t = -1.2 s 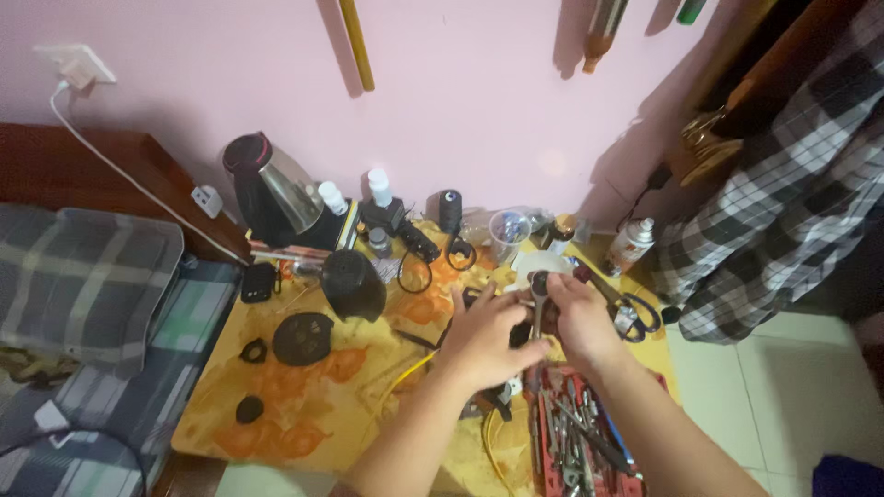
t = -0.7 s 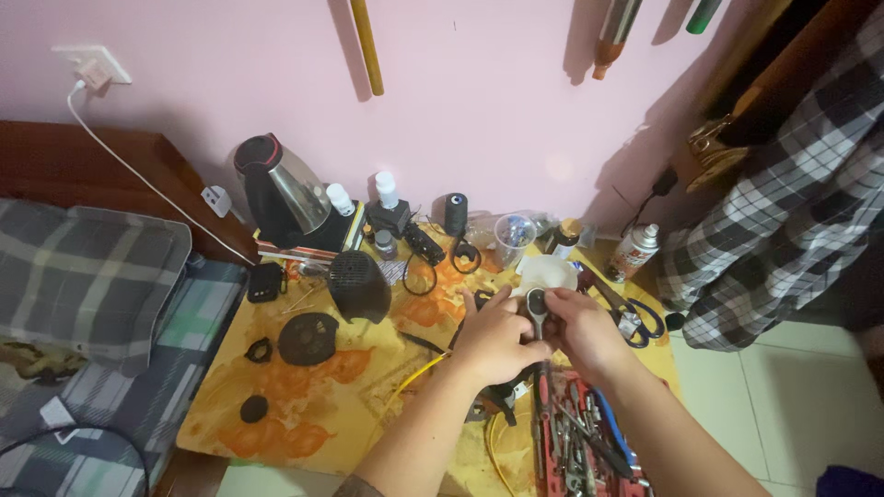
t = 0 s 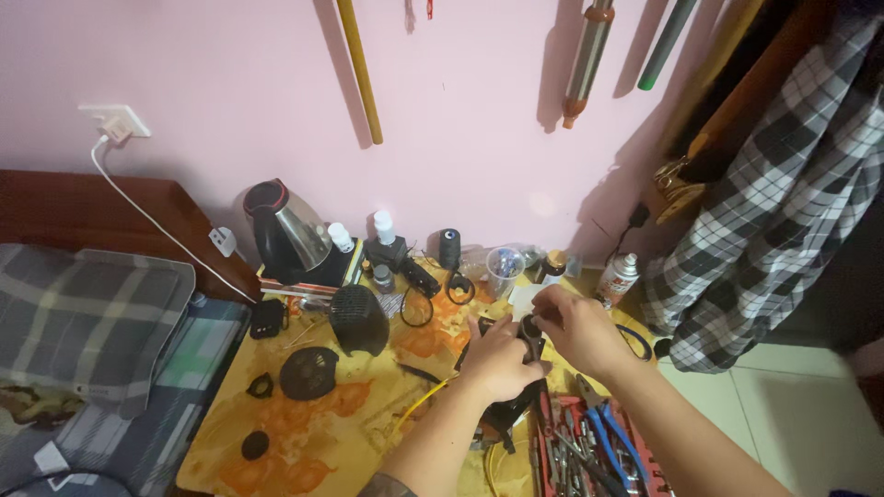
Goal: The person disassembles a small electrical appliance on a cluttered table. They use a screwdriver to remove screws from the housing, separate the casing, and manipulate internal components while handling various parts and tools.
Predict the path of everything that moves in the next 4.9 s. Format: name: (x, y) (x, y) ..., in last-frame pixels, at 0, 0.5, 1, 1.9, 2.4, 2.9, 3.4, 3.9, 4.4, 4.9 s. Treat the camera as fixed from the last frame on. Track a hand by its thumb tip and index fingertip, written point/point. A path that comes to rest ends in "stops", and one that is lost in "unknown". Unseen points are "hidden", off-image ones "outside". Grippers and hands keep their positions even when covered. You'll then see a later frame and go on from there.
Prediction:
metal ratchet wrench: (533, 345) (531, 342) (528, 340) (534, 333) (552, 327) (554, 330) (564, 322) (565, 326) (551, 332) (593, 390)
black appliance motor housing with yellow cord: (506, 403) (506, 403) (506, 403) (506, 403) (506, 403) (506, 403) (506, 403) (506, 403) (506, 403) (490, 384)
left hand: (547, 371)/(534, 351) (543, 372)/(526, 363) (541, 365)/(531, 352) (530, 329)/(524, 334) (528, 329)/(524, 335) (526, 334)/(520, 341) (533, 340)/(528, 342) (528, 333)/(525, 347) (527, 335)/(524, 343) (523, 346)/(505, 318)
right hand: (539, 322)/(541, 306) (532, 323)/(532, 308) (524, 323)/(523, 303) (542, 341)/(527, 315) (547, 338)/(554, 325) (550, 339)/(558, 321) (563, 333)/(568, 314) (560, 338)/(565, 318) (552, 345)/(554, 324) (597, 360)/(584, 359)

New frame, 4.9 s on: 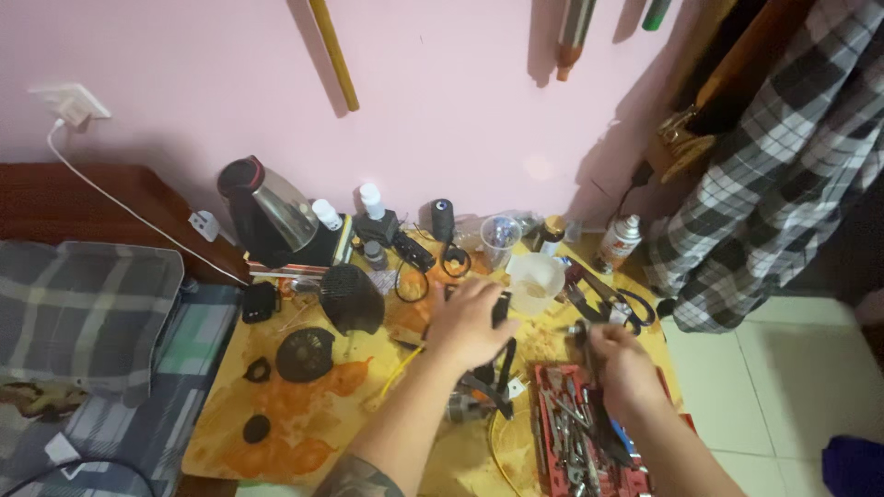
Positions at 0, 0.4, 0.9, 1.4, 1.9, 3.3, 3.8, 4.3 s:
metal ratchet wrench: (590, 359) (557, 398) (537, 478) hidden hidden (531, 435) stops
left hand: (515, 318)/(497, 290) (497, 339)/(489, 302) (505, 355)/(499, 306) stops
right hand: (594, 328)/(580, 327) (537, 374)/(536, 379) (506, 454)/(494, 442) (498, 387)/(489, 393) (497, 387)/(489, 392) (491, 384)/(483, 392) (502, 390)/(492, 389) (487, 381)/(486, 393)

